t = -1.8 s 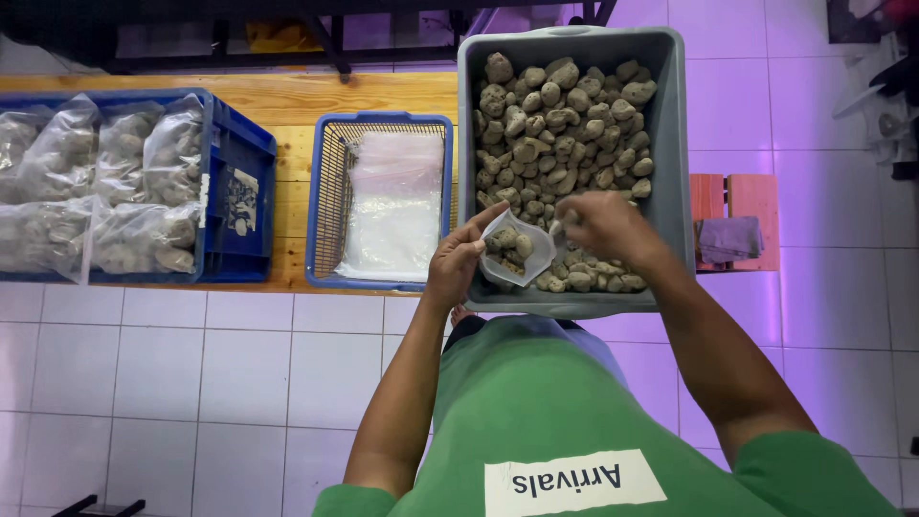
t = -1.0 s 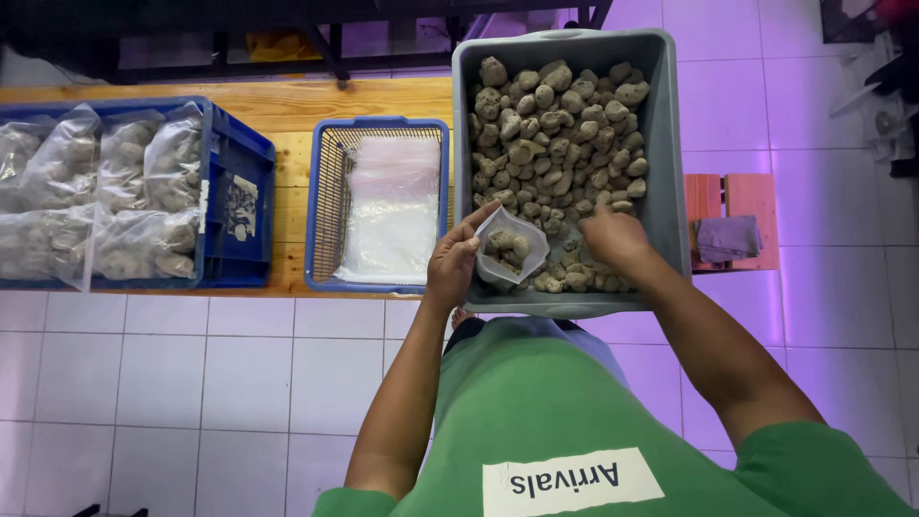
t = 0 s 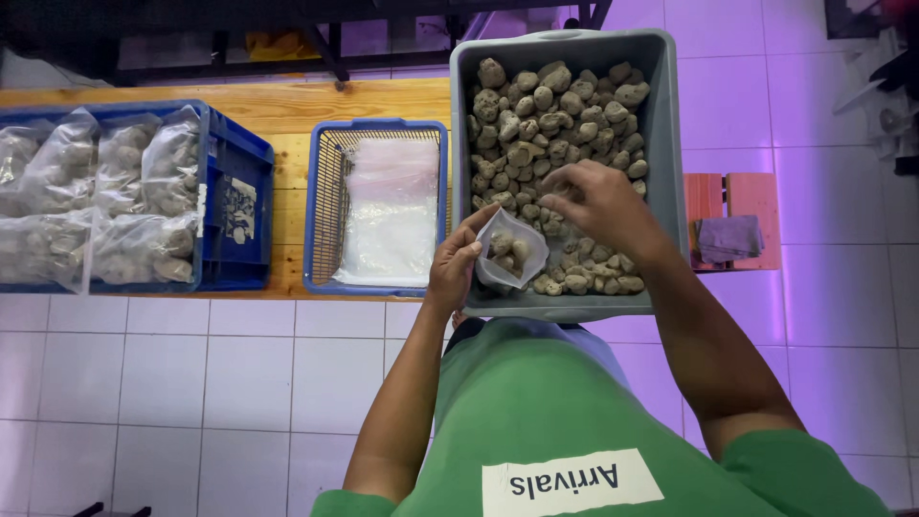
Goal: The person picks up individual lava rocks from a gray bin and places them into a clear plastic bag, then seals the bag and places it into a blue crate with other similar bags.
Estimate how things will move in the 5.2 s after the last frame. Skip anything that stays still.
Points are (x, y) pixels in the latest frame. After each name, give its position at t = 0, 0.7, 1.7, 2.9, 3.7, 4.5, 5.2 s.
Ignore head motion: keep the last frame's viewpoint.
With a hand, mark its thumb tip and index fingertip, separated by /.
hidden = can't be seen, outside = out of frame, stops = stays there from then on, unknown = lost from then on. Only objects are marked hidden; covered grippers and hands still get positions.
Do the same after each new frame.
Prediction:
clear plastic zip bag: (508, 251) (510, 252) (510, 251) (510, 254) (512, 256) (507, 258) (534, 255)
left hand: (481, 243)/(472, 257) (481, 243)/(474, 260) (480, 241)/(474, 257) (478, 243)/(475, 259) (483, 250)/(477, 263) (476, 250)/(471, 266) (497, 256)/(484, 269)
right hand: (545, 197)/(547, 181) (569, 235)/(571, 234) (563, 243)/(554, 235) (559, 217)/(559, 203) (565, 220)/(557, 189) (553, 206)/(551, 193) (573, 240)/(563, 237)

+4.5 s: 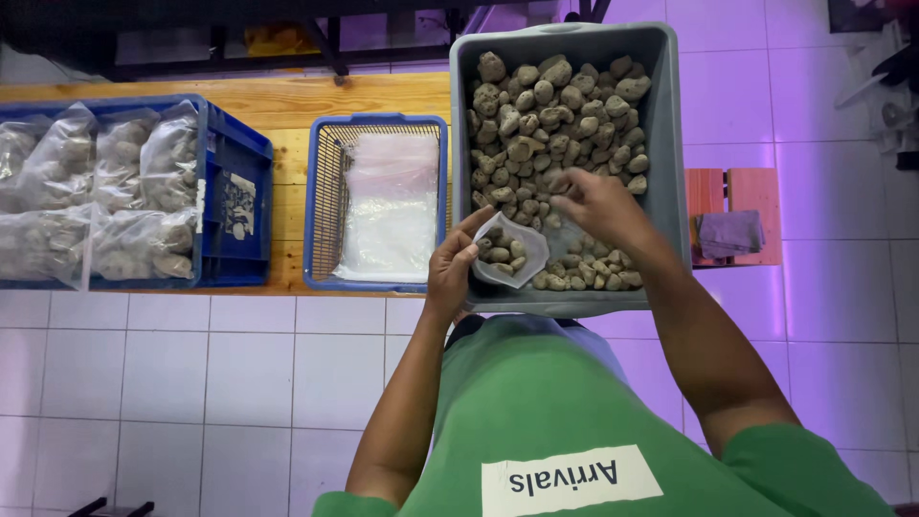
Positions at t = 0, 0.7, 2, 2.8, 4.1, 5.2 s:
clear plastic zip bag: (508, 253) (536, 250) (530, 247) (517, 248) (519, 257) (518, 255)
left hand: (477, 245)/(472, 261) (498, 251)/(485, 264) (519, 254)/(517, 254) (496, 254)/(483, 253) (480, 268)/(484, 275) (487, 256)/(502, 220)
right hand: (555, 201)/(553, 188) (574, 235)/(564, 233) (543, 248)/(539, 221) (563, 257)/(560, 243) (539, 271)/(546, 251) (596, 279)/(581, 258)

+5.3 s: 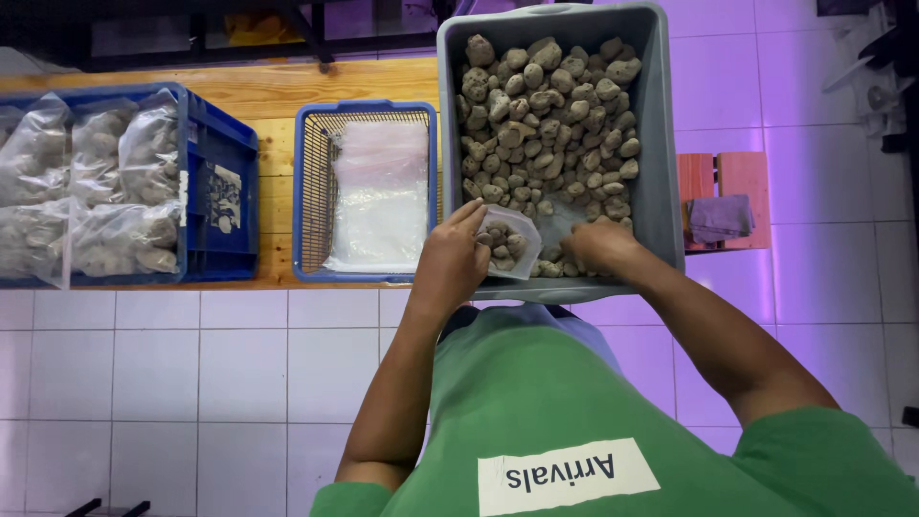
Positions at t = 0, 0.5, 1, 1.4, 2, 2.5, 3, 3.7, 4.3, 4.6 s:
left hand: (474, 244)/(488, 206) (467, 246)/(490, 206) (466, 249)/(484, 205) (463, 249)/(483, 205) (469, 251)/(488, 205) (463, 254)/(481, 208) stops
right hand: (588, 257)/(572, 252) (579, 237)/(562, 220) (540, 195)/(539, 185) (529, 248)/(536, 239) (522, 229)/(518, 202) (539, 220)/(532, 200) (535, 197)/(534, 174) (551, 244)/(547, 234) (503, 240)/(498, 209) (529, 223)/(522, 205)

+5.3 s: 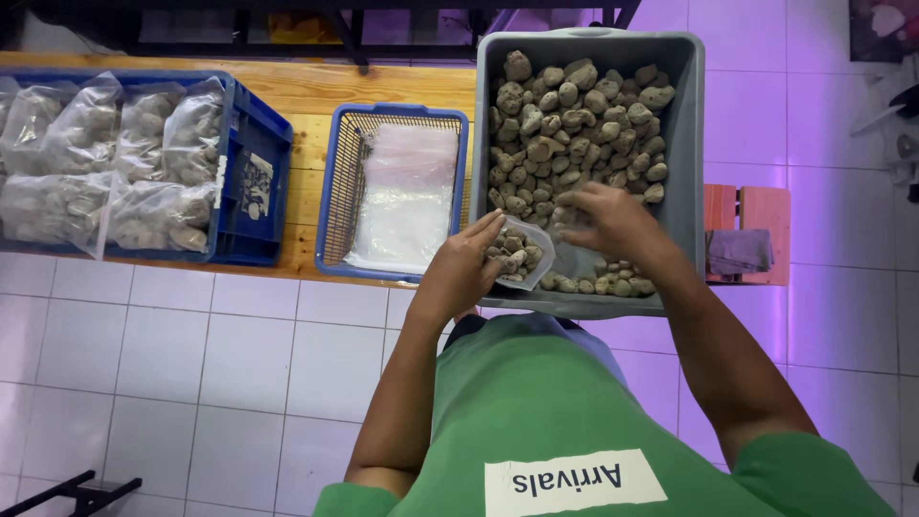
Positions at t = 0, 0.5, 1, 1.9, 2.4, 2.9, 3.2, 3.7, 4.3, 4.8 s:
clear plastic zip bag: (520, 254) (519, 252) (581, 233) (586, 209) (582, 201) (579, 207) stops
left hand: (483, 261)/(505, 218) (491, 258)/(505, 212) (560, 262)/(551, 209) (550, 176)/(547, 170) (598, 195)/(572, 153) (575, 173)/(568, 174) (552, 166)/(547, 172) (544, 168)/(539, 176) (562, 168)/(557, 169) (567, 176)/(557, 179)
right hand: (563, 231)/(561, 200) (523, 285)/(524, 253) (618, 225)/(616, 227) (616, 174)/(616, 171) (610, 164)/(612, 128) (592, 162)/(593, 168) (610, 156)/(611, 163) (616, 155)/(611, 161) (605, 166)/(606, 163) (615, 179)/(612, 177)

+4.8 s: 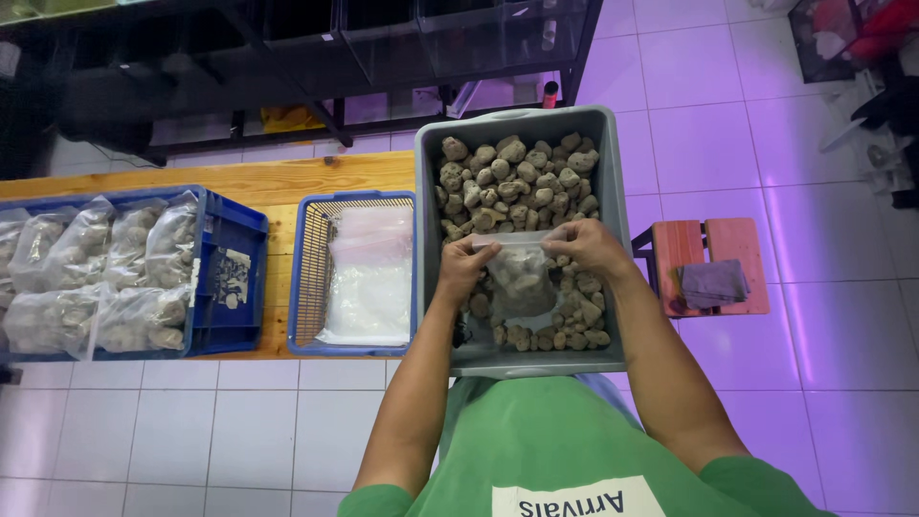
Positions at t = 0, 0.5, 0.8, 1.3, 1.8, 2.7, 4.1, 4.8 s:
clear plastic zip bag: (520, 274) (520, 280) (522, 282) (520, 284) (526, 285) (526, 286) (462, 302) (338, 324)
left hand: (501, 246)/(493, 248) (502, 250)/(497, 251) (502, 250)/(501, 254) (505, 253)/(503, 249) (512, 261)/(508, 262) (517, 257)/(515, 259) (447, 278)/(449, 263) (343, 350)/(331, 286)
right hand: (542, 245)/(542, 243) (544, 258)/(546, 246) (546, 253)/(552, 247) (533, 251)/(539, 250) (538, 264)/(543, 255) (530, 262)/(533, 261) (473, 330)/(481, 279) (328, 354)/(339, 331)

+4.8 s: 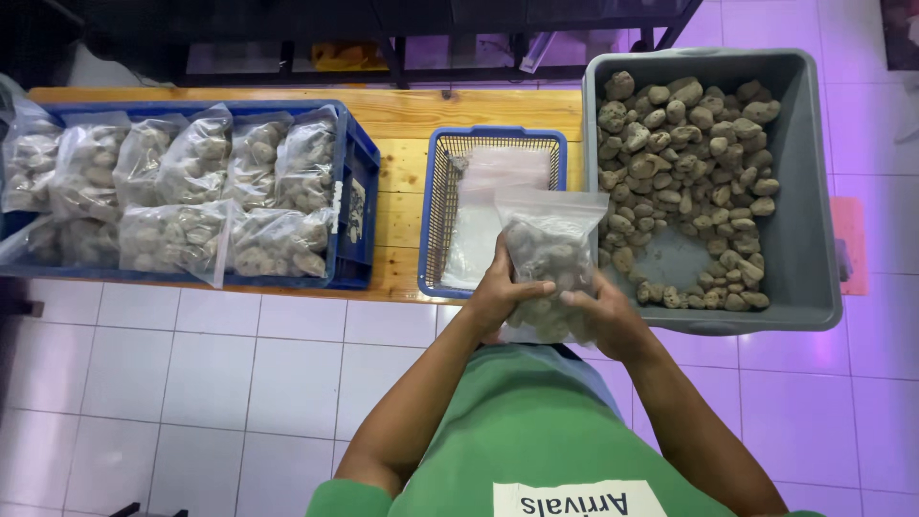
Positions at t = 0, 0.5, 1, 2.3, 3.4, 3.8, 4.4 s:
clear plastic zip bag: (549, 264) (481, 266) (301, 264) (72, 254) outside (30, 227) (45, 236)
left hand: (554, 292)/(523, 226) (474, 297)/(456, 244) (297, 285)/(289, 223) (53, 276)/(65, 233) outside outside (0, 236)/(15, 227)
right hand: (554, 293)/(553, 271) (493, 280)/(492, 247) (305, 276)/(310, 258) (82, 264)/(97, 250) (9, 236)/(22, 210) (70, 235)/(88, 245) (92, 260)/(108, 246)

